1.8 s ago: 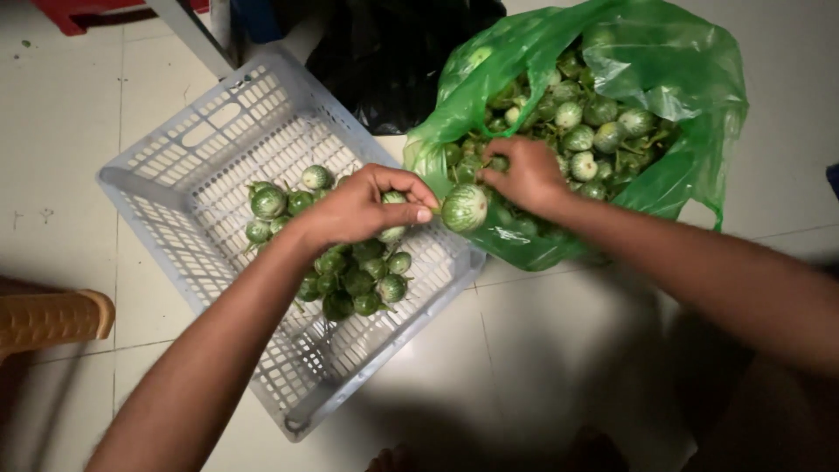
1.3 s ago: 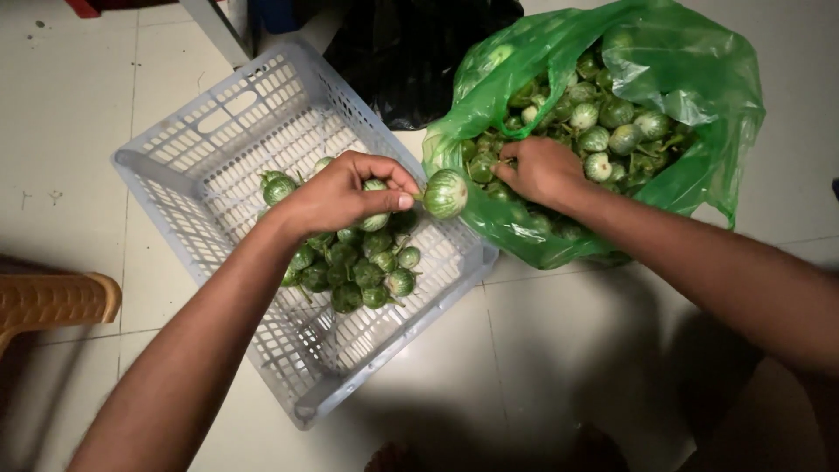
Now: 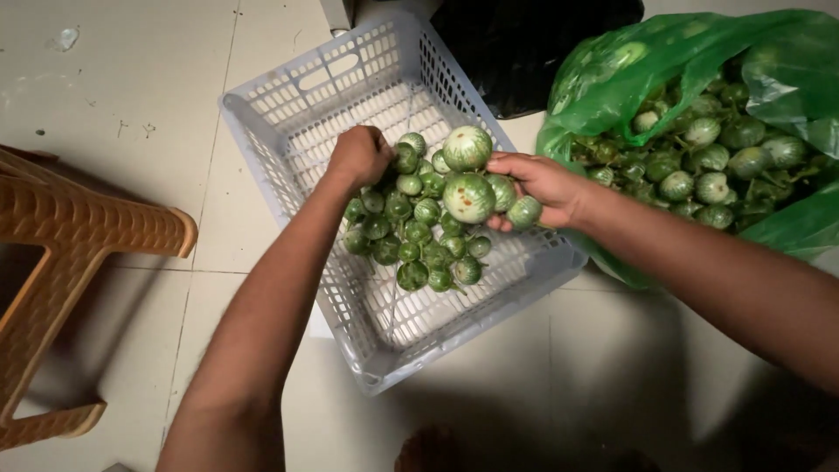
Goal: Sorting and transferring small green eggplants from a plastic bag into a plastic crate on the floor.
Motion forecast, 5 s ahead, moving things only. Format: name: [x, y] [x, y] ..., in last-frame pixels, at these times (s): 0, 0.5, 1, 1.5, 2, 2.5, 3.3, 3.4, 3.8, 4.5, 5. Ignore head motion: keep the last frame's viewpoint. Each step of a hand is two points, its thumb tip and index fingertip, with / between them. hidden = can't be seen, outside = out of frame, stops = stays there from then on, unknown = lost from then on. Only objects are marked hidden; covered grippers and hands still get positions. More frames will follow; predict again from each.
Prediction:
green plastic bag: [701, 147] [701, 147] [701, 147] [701, 147] [701, 147] [696, 177] [711, 178] stops
handful of green eggplants: [482, 185] [461, 162] [443, 159] [434, 154] [434, 154] [434, 154] [434, 154] [434, 154] [434, 154] [434, 154] hidden
handful of green eggplants: hidden hidden hidden hidden hidden hidden [623, 243] [620, 200] [612, 190] [598, 170] [403, 144]
handful of green eggplants: hidden hidden hidden hidden hidden [663, 235] [633, 230] [635, 226] [641, 207] [656, 166] [449, 216]
left hand: [391, 151]/[386, 153] [437, 156]/[440, 159] [415, 152]/[416, 151] [400, 128]/[383, 120] [629, 272]/[632, 234] [599, 296]/[597, 290] [626, 271]/[627, 224] [632, 219]/[636, 186] [595, 231]/[590, 238] [599, 204]/[612, 153] [414, 144]/[395, 136]
right hand: [488, 167]/[472, 171] [465, 144]/[461, 145] [459, 135]/[464, 143] [597, 132]/[591, 142] [660, 225]/[657, 212] [678, 255]/[666, 228] [626, 256]/[613, 226] [620, 254]/[603, 227] [607, 260]/[615, 243] [682, 154]/[633, 148] [462, 213]/[444, 198]

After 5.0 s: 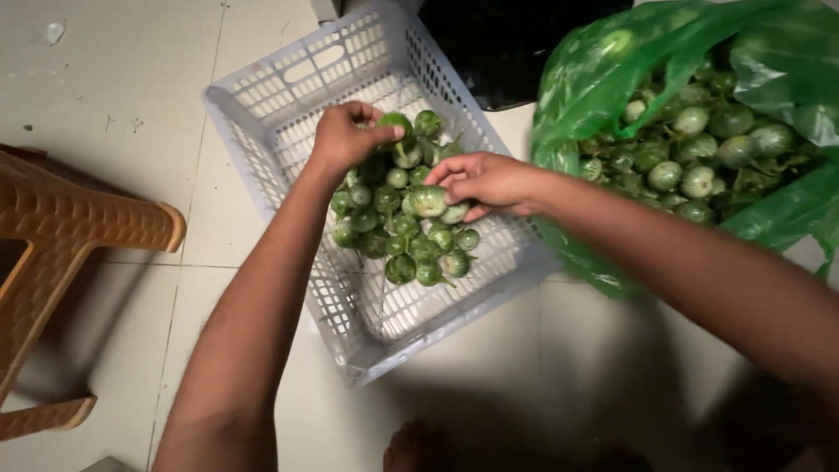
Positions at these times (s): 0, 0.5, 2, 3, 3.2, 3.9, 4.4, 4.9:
handful of green eggplants: [391, 131] [384, 149] hidden hidden hidden hidden hidden hidden
handful of green eggplants: hidden hidden [672, 136] [732, 120] [749, 115] [762, 203] [764, 175] [473, 210]
handful of green eggplants: hidden hidden hidden [617, 178] [618, 180] [611, 170] [606, 162] [396, 116]
left hand: [402, 131]/[383, 123] [391, 128]/[380, 105] [593, 210]/[586, 184] [629, 186]/[637, 157] [627, 188]/[634, 172] [589, 194]/[604, 185] [583, 149]/[586, 159] [383, 99]/[385, 110]
right hand: [449, 199]/[432, 185] [505, 145]/[495, 141] [671, 125]/[671, 118] [750, 77]/[745, 67] [758, 81]/[747, 66] [737, 178]/[757, 188] [730, 145]/[717, 160] [454, 181]/[470, 188]

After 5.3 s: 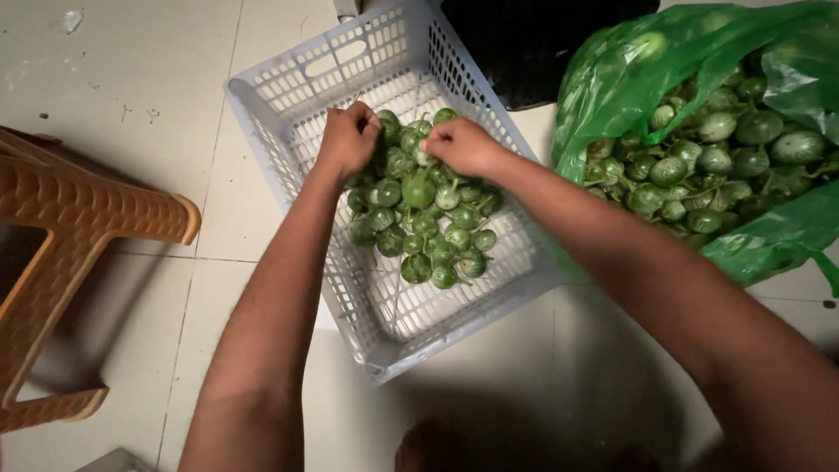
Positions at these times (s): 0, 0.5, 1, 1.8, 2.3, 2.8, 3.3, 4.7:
handful of green eggplants: hidden hidden hidden [789, 141] [816, 99] [761, 102] [700, 106] [467, 164]
handful of green eggplants: hidden hidden hidden hidden hidden hidden [543, 88] [404, 153]
left hand: [377, 123]/[376, 124] [487, 88]/[492, 101] [617, 205]/[626, 203] [654, 204]/[661, 177] [666, 154]/[675, 147] [675, 180]/[703, 140] [573, 65]/[560, 79] [635, 179]/[634, 174]
right hand: [425, 149]/[426, 154] [591, 107]/[589, 118] [652, 186]/[652, 151] [790, 159]/[823, 158] [799, 118]/[823, 94] [771, 131]/[759, 114] [705, 110]/[686, 78] [703, 134]/[727, 95]

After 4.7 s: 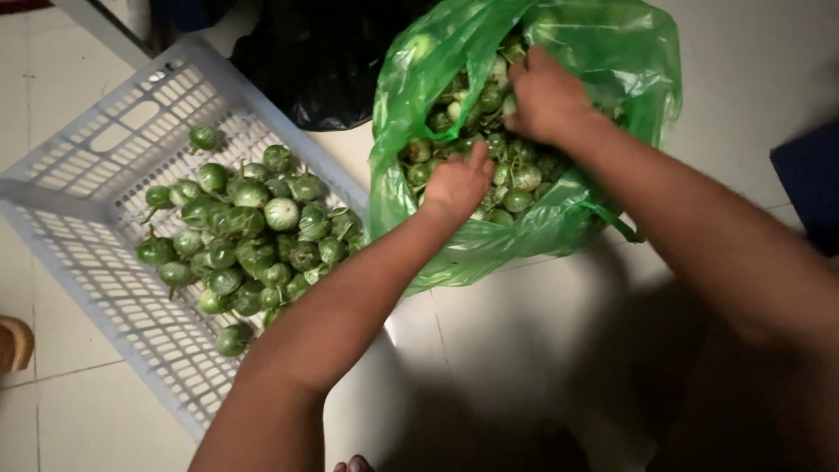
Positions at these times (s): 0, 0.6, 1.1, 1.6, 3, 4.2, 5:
handful of green eggplants: hidden hidden hidden [509, 66] [515, 99] [293, 306] hidden
handful of green eggplants: hidden hidden hidden [459, 85] hidden [246, 193] hidden
left hand: [480, 172]/[480, 167] [476, 219]/[467, 209] [423, 153]/[474, 110] [453, 95]/[472, 62] [442, 186]/[453, 176] [273, 215]/[226, 146] [425, 284]/[433, 293]
right hand: [509, 122]/[517, 81] [486, 129]/[502, 99] [518, 86]/[516, 74] [518, 92]/[510, 83] [515, 120]/[499, 109] [282, 256]/[276, 249] [423, 212]/[452, 206]

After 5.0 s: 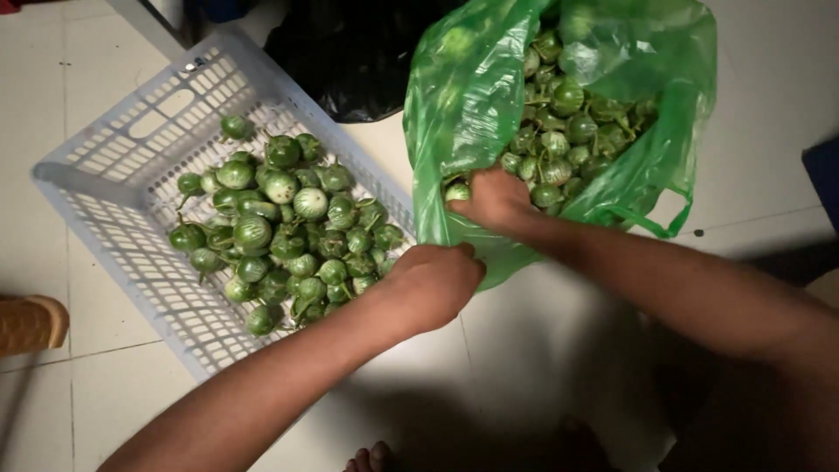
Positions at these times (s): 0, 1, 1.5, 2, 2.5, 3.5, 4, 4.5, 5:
handful of green eggplants: hidden hidden hidden [476, 157] [494, 161] [363, 278] [304, 271] hidden hidden
left hand: [454, 276]/[461, 285] [451, 180]/[451, 184] [458, 201]/[423, 195] [478, 169]/[459, 191] [463, 189]/[458, 190] [295, 153]/[304, 156] [279, 153]/[252, 125] [481, 257]/[486, 250] [483, 272]/[483, 281]
right hand: [450, 205]/[477, 200] [483, 148]/[489, 142] [482, 168]/[478, 145] [463, 172]/[471, 154] [483, 163]/[494, 150] [369, 270]/[357, 261] [312, 234]/[308, 215] [505, 204]/[487, 197] [495, 213]/[474, 198]

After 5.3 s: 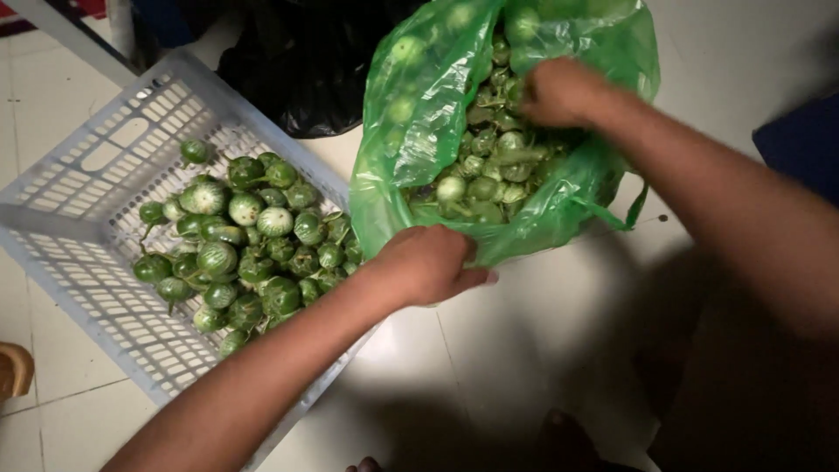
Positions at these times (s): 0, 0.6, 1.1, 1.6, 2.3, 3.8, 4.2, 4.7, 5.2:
double handful of green eggplants: hidden hidden hidden hidden [507, 170] [510, 162] [520, 134] [470, 119] [244, 214]
left hand: [492, 275]/[449, 274] [506, 230]/[511, 152] [523, 231]/[476, 136] [520, 230]/[478, 129] [526, 207]/[465, 135] [531, 160]/[465, 112] [531, 128]/[471, 74] [467, 110]/[385, 12] [250, 208]/[198, 154]
right hand: [520, 112]/[535, 121] [541, 115]/[577, 91] [486, 120]/[508, 84] [499, 106]/[514, 121] [476, 150]/[505, 134] [485, 121]/[506, 124] [498, 84]/[501, 104] [428, 34]/[431, 53] [194, 169]/[234, 180]

